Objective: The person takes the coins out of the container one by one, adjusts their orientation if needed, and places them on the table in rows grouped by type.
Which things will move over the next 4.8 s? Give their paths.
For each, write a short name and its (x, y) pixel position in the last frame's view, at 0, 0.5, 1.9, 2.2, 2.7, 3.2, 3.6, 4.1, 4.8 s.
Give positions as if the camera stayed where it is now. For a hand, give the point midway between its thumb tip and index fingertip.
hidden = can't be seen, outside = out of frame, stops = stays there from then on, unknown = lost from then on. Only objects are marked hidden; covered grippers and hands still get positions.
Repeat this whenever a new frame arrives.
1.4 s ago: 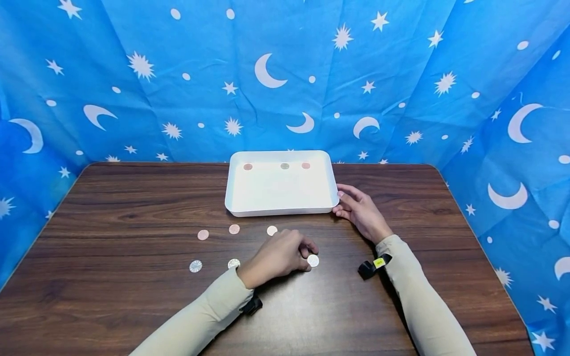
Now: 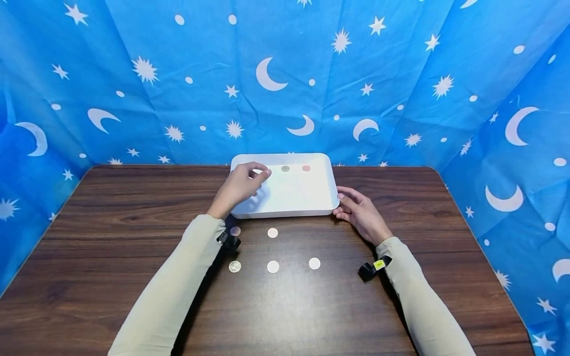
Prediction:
copper coin: (249, 169) (249, 169) (279, 183) (279, 183) (279, 182) (279, 183) (280, 184) (284, 178) (295, 208)
left hand: (258, 171) (248, 174) (266, 183) (267, 182) (267, 182) (269, 183) (270, 184) (275, 180) (285, 209)

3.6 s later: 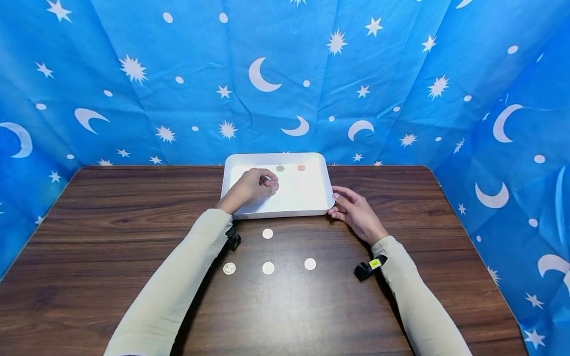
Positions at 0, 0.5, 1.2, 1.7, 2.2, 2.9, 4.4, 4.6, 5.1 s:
copper coin: (274, 185) (278, 180) (290, 210) (299, 229) (300, 231) (305, 232) stops
left hand: (264, 185) (269, 181) (279, 211) (287, 229) (287, 228) (293, 230) (205, 190) (205, 192) (211, 192)

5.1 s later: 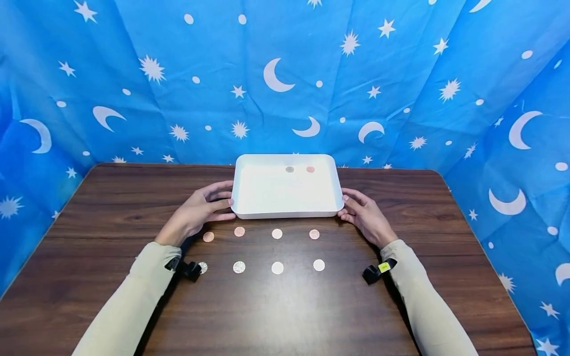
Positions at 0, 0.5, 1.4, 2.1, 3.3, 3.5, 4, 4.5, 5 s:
copper coin: (310, 169) (310, 169) (310, 170) (296, 182) (286, 182) (286, 182) (290, 186) stops
right hand: (329, 193) (329, 192) (297, 171) (285, 184) (275, 183) (273, 181) (277, 190) stops

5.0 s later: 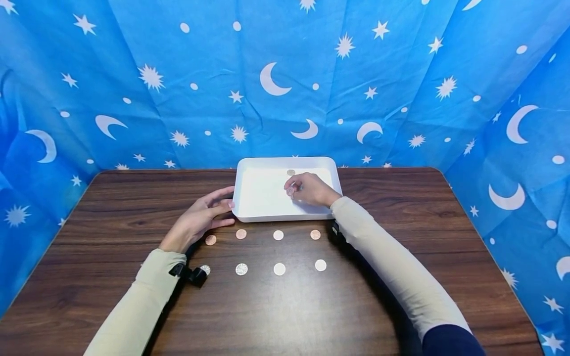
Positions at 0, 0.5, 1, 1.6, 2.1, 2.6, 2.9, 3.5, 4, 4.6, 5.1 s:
copper coin: (289, 191) (302, 182) (338, 199) (356, 228) (351, 230) stops
silver coin: (290, 172) (290, 172) (290, 172) (290, 172) (290, 172) (290, 172) (290, 172) (290, 172) (290, 172) (290, 178) (290, 186)
right hand: (276, 191) (289, 184) (322, 201) (342, 227) (339, 230) (339, 231) (335, 210) (295, 168) (283, 171) (281, 178) (280, 185)

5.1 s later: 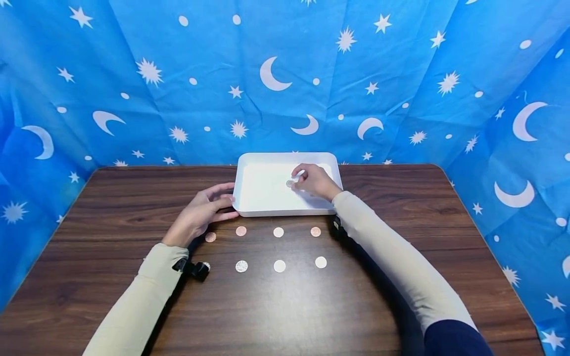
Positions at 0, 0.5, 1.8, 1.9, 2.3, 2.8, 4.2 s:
silver coin: (290, 183) (290, 181) (294, 181) (294, 182) (298, 181) (333, 188) (359, 261)
right hand: (280, 182) (277, 181) (281, 183) (281, 183) (285, 182) (318, 190) (347, 258)

